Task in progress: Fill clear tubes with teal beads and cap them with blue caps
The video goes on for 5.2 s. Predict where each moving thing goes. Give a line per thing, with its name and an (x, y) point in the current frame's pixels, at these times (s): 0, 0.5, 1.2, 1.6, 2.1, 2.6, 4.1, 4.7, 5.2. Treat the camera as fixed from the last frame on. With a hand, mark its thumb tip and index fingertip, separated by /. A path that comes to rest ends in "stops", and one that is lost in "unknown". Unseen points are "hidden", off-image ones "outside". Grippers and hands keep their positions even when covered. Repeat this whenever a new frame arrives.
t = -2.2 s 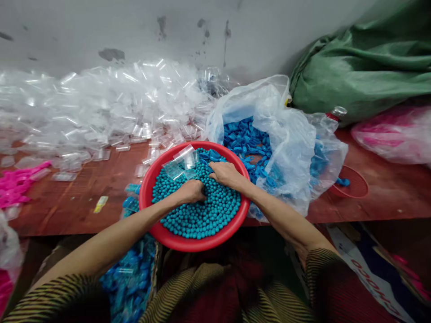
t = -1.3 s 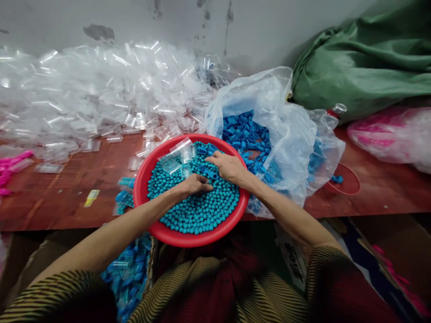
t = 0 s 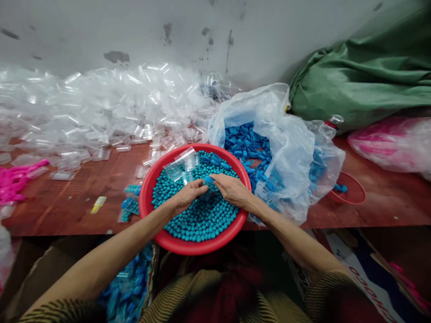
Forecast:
clear tube for teal beads: (204, 190) (200, 194) (201, 195) (202, 197) (200, 199) (198, 199) hidden hidden hidden
blue cap: (208, 180) (207, 185) (210, 184) (205, 187) (202, 189) (200, 189) hidden hidden hidden
left hand: (212, 187)/(208, 188) (207, 191)/(204, 189) (206, 194)/(204, 193) (208, 195)/(208, 186) (208, 195)/(206, 187) (204, 196)/(203, 184) (119, 190)/(121, 180) (185, 184)/(193, 184) (145, 186)/(152, 180)
right hand: (215, 183)/(209, 178) (214, 189)/(211, 190) (217, 188)/(214, 188) (211, 190)/(208, 194) (210, 197)/(204, 199) (206, 189)/(202, 174) (207, 181)/(203, 175) (216, 173)/(211, 169) (216, 177)/(212, 173)

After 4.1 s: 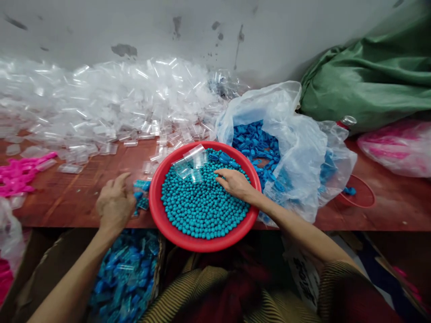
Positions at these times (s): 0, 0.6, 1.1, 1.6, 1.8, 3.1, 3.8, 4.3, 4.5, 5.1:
blue cap: hidden hidden hidden hidden hidden hidden (224, 171) (220, 179) (215, 180) (212, 188)
left hand: (130, 185)/(131, 175) (194, 181)/(201, 181) (157, 182)/(162, 176) (173, 211)/(176, 200) (156, 202)/(160, 191) unknown
right hand: (216, 179)/(212, 173) (226, 171)/(221, 167) (225, 176)/(221, 171) (224, 177)/(221, 173) (222, 177)/(219, 174) (235, 181)/(230, 178) (233, 175)/(233, 176) (221, 181)/(221, 179) (220, 181)/(215, 180) (216, 186)/(212, 183)

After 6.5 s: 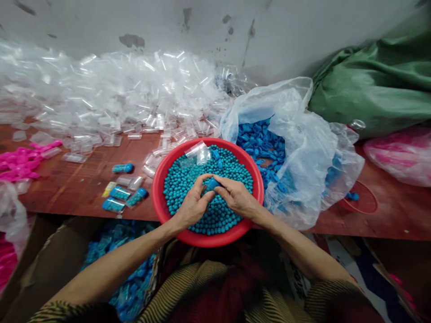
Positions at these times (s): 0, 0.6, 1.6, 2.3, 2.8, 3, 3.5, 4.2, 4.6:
clear tube for teal beads: (209, 192) (210, 197) (128, 194) (115, 204) (107, 210) stops
blue cap: (211, 184) (210, 189) (140, 189) (116, 198) (100, 204) stops
clear tube for teal beads: hidden hidden hidden hidden hidden hidden (198, 176) (211, 179) (214, 179)
blue cap: hidden hidden hidden hidden hidden hidden (213, 154) (221, 170) (220, 170)
left hand: (215, 191)/(214, 177) (218, 193)/(218, 189) (143, 192)/(140, 182) (141, 178)/(138, 173) unknown
right hand: (214, 190)/(208, 177) (203, 211)/(207, 175) (210, 204)/(204, 181) (208, 209)/(201, 199) (202, 187)/(194, 181) (197, 172)/(191, 172) (212, 161)/(214, 154) (224, 171)/(221, 170) (223, 172)/(217, 167)

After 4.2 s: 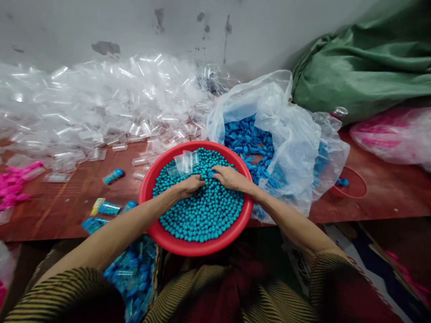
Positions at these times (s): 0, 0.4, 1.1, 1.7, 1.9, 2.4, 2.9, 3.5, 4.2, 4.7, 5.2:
clear tube for teal beads: (201, 184) (203, 184) (201, 190) (198, 195) (199, 197) (199, 198) (196, 199) (199, 200) (198, 199) (193, 199) (96, 203)
blue cap: (211, 173) (210, 173) (204, 180) (202, 183) (204, 186) (201, 188) (197, 190) (201, 191) (197, 190) (192, 191) (107, 199)
left hand: (213, 184)/(211, 187) (208, 182)/(207, 182) (208, 185)/(205, 175) (201, 188)/(204, 177) (203, 191)/(205, 180) (205, 192)/(205, 181) (200, 192)/(199, 183) (207, 197)/(206, 180) (207, 192)/(205, 184) (201, 191)/(198, 188) (112, 200)/(107, 191)
right hand: (214, 174)/(211, 173) (212, 175)/(206, 171) (208, 179)/(203, 184) (209, 186)/(201, 181) (210, 186)/(202, 186) (209, 190)/(203, 191) (210, 192)/(206, 184) (193, 215)/(199, 172) (194, 212)/(196, 172) (192, 215)/(190, 180) (189, 166)/(178, 160)

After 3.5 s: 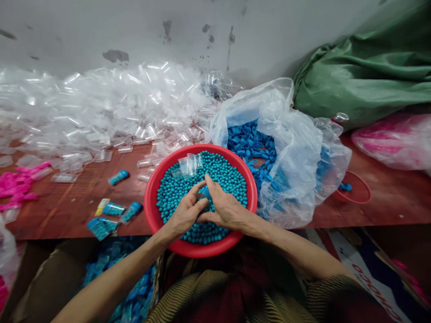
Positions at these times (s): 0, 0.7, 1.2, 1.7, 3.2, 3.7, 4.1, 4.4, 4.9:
clear tube for teal beads: (203, 201) (203, 201) (200, 200) (106, 203) (99, 207) stops
blue cap: (205, 192) (202, 192) (199, 192) (117, 200) (90, 215) stops
empty clear tube: hidden hidden hidden (184, 166) (189, 193) (194, 203) (190, 211) (175, 188) hidden
left hand: (211, 198)/(209, 182) (211, 193)/(209, 186) (205, 192)/(202, 189) (118, 200)/(113, 191) (193, 205)/(192, 202) (195, 210)/(193, 203) (182, 223)/(183, 218) (178, 201)/(172, 196) (180, 172)/(189, 164)
right hand: (196, 216)/(203, 174) (197, 214)/(200, 174) (195, 216)/(194, 181) (193, 168)/(182, 162) (196, 192)/(195, 191) (201, 198)/(199, 201) (202, 201)/(202, 205) (197, 191)/(203, 178) (192, 176)/(190, 168)

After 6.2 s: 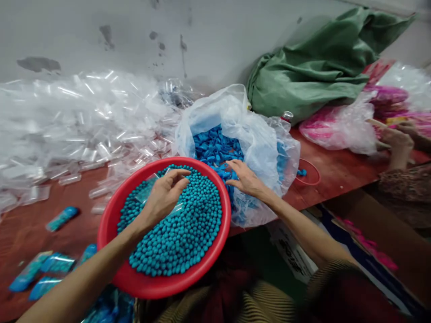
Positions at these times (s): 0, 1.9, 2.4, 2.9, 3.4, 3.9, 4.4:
handful of blue caps: hidden (213, 151) (192, 181) (187, 193) (193, 181) stops
right hand: (227, 179)/(224, 163) (216, 144)/(210, 146) (193, 178)/(195, 180) (191, 189)/(183, 182) (186, 202)/(181, 203) (196, 197)/(187, 188) (194, 203)/(194, 198)

